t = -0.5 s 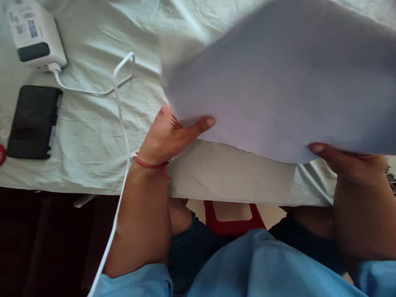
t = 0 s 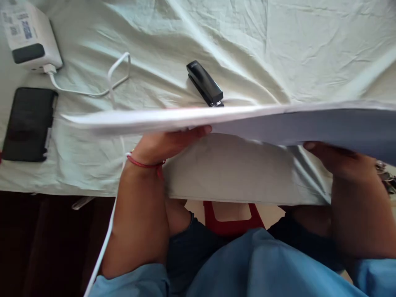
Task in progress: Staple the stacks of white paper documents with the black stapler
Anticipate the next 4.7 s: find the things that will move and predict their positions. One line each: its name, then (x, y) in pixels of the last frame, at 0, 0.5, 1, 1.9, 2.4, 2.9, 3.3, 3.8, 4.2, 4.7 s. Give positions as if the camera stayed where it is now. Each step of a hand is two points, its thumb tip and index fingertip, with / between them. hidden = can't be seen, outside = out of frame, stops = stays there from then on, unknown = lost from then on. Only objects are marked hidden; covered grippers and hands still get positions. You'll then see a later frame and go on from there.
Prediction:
stack of white paper documents: (254, 122) (260, 121) (279, 160) (269, 150) (269, 148) (270, 149) (270, 150) (268, 148) (271, 142) (282, 119)
black stapler: (205, 83) (205, 83) (205, 83) (205, 83) (209, 83) (209, 83) (208, 83) (209, 83) (204, 88) (212, 94)
left hand: (207, 125)/(196, 123) (220, 139)/(211, 150) (234, 154)/(217, 167) (210, 114)/(211, 87) (210, 115)/(220, 91) (218, 115)/(219, 91) (208, 110)/(218, 86) (213, 111)/(220, 91) (196, 109)/(212, 93) (206, 118)/(214, 100)
right hand: (300, 148)/(318, 144) (344, 117)/(328, 111) (308, 141)/(299, 127) (290, 136)/(292, 140) (294, 133)/(293, 136) (294, 133)/(293, 137) (292, 132)/(292, 136) (292, 132)/(291, 135) (295, 130)/(292, 130) (307, 119)/(304, 122)

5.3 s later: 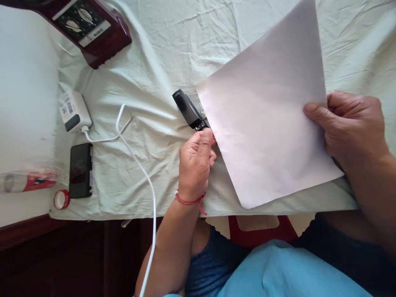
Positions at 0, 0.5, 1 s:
stack of white paper documents: (272, 116) (269, 129) (274, 135)
left hand: (217, 121)/(219, 141) (245, 146)/(238, 133) (239, 153)/(242, 154)
right hand: (302, 106)/(300, 113) (300, 116)/(298, 109) (294, 118)/(290, 117)

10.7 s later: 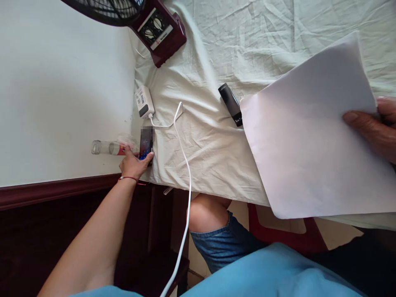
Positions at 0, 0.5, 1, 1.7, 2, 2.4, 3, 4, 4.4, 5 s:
stack of white paper documents: hidden (315, 142) (331, 121) (322, 131) (315, 135) (311, 140) (315, 138) (302, 138) (305, 137) (315, 140)

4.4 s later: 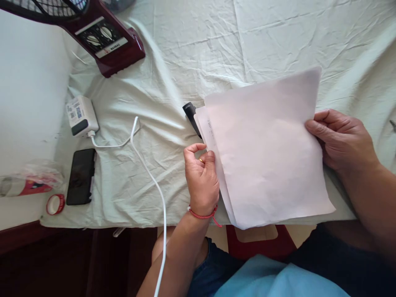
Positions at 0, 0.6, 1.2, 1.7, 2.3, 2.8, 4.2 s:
stack of white paper documents: (265, 153) (272, 155) (268, 151) (269, 153) (263, 156) (263, 157) (266, 160)
left hand: (216, 145)/(203, 149) (219, 145)/(217, 154) (216, 145)/(204, 145) (215, 147)/(219, 148) (230, 151)/(215, 158) (222, 149)/(216, 157) (224, 154)/(214, 146)

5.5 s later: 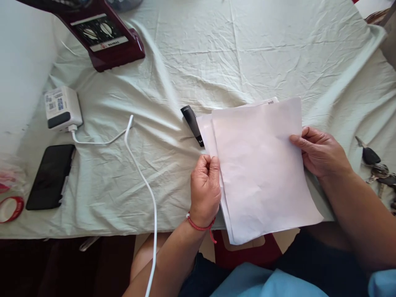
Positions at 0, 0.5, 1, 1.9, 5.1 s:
stack of white paper documents: (259, 169) (276, 169) (269, 171) (265, 174) (266, 121)
left hand: (220, 154)/(216, 169) (222, 156)/(218, 146) (228, 159)/(231, 158) (236, 157)/(233, 159) (215, 160)/(207, 142)

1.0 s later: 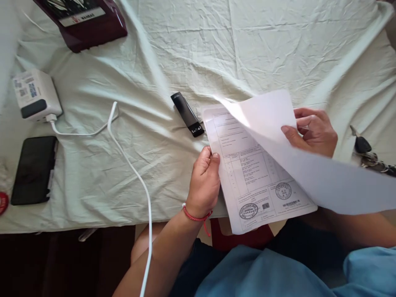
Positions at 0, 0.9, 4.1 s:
stack of white paper documents: (263, 161) (259, 164) (261, 109)
left hand: (222, 150)/(225, 149) (230, 147)/(228, 150) (208, 151)/(199, 132)
right hand: (282, 129)/(289, 131) (279, 130)/(281, 131) (315, 130)/(318, 115)

